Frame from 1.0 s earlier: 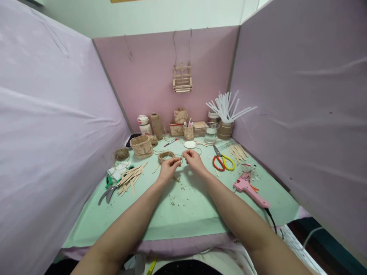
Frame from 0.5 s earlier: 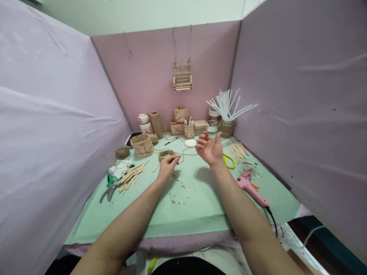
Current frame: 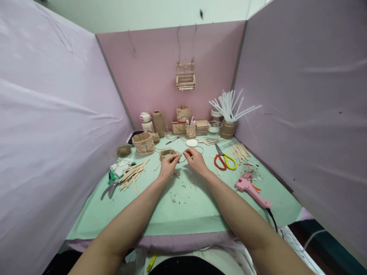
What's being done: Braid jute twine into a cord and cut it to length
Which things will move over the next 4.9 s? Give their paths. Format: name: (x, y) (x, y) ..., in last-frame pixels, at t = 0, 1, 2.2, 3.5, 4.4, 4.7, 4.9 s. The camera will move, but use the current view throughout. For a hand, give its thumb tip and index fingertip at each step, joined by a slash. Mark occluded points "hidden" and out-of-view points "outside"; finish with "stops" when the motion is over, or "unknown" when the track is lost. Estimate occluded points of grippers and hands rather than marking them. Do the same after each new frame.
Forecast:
braided jute twine cord: (181, 156) (183, 156) (181, 157) (180, 156) (182, 157) (188, 161) (187, 160)
left hand: (180, 157)/(181, 156) (182, 159)/(183, 157) (181, 158)/(182, 161) (181, 156)/(180, 157) (183, 158)/(182, 161) (187, 163)/(187, 166) (186, 161)/(186, 163)

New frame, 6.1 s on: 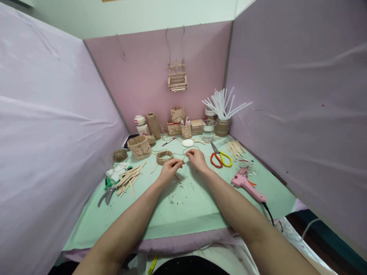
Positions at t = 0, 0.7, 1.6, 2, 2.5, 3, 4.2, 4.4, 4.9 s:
left hand: (183, 162)/(184, 165) (178, 160)/(180, 160) (179, 160)/(180, 162) (178, 160)/(180, 162) (177, 158)/(177, 159) (178, 159)/(178, 159) (177, 159)/(177, 160) (176, 159)/(176, 161) (178, 158)/(177, 158)
right hand: (187, 153)/(185, 155) (180, 156)/(178, 158) (180, 156)/(180, 159) (179, 155)/(179, 158) (179, 156)/(178, 158) (180, 157)/(179, 158) (179, 159)/(178, 162) (179, 159)/(177, 161) (179, 156)/(178, 158)

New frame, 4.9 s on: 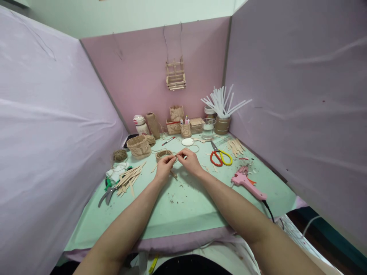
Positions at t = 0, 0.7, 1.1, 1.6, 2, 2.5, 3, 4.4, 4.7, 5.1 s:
left hand: (178, 157)/(176, 157) (177, 157)/(176, 159) (181, 163)/(180, 165) (180, 160)/(181, 160) (178, 157)/(181, 158) (178, 158)/(180, 157) (179, 160)/(180, 163) stops
right hand: (179, 156)/(177, 157) (177, 157)/(177, 158) (181, 155)/(181, 158) (183, 150)/(182, 152) (182, 150)/(182, 153) (182, 146)/(182, 155) (178, 154)/(179, 157) (180, 158)/(175, 158) (179, 157)/(177, 158) (177, 156)/(179, 158)

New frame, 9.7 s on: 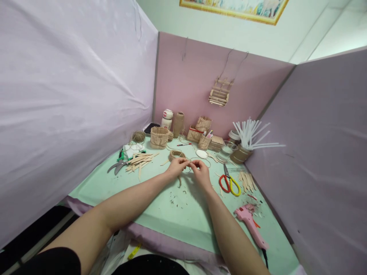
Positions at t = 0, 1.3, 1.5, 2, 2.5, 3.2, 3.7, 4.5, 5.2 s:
braided jute twine cord: (189, 162) (193, 164) (193, 164) (193, 163) (194, 168) (194, 168) (190, 163) stops
left hand: (191, 161)/(191, 164) (192, 167)/(194, 168) (192, 167)/(193, 167) (192, 163)/(193, 167) (194, 169)/(196, 172) (195, 168)/(197, 170) (190, 162)/(192, 164) (191, 164)/(191, 168) (190, 164)/(192, 168)
right hand: (191, 162)/(191, 164) (197, 160)/(196, 163) (195, 161)/(195, 163) (199, 157)/(194, 162) (197, 160)/(197, 164) (197, 159)/(197, 165) (192, 164)/(191, 163) (191, 164)/(192, 164) (193, 161)/(193, 164)

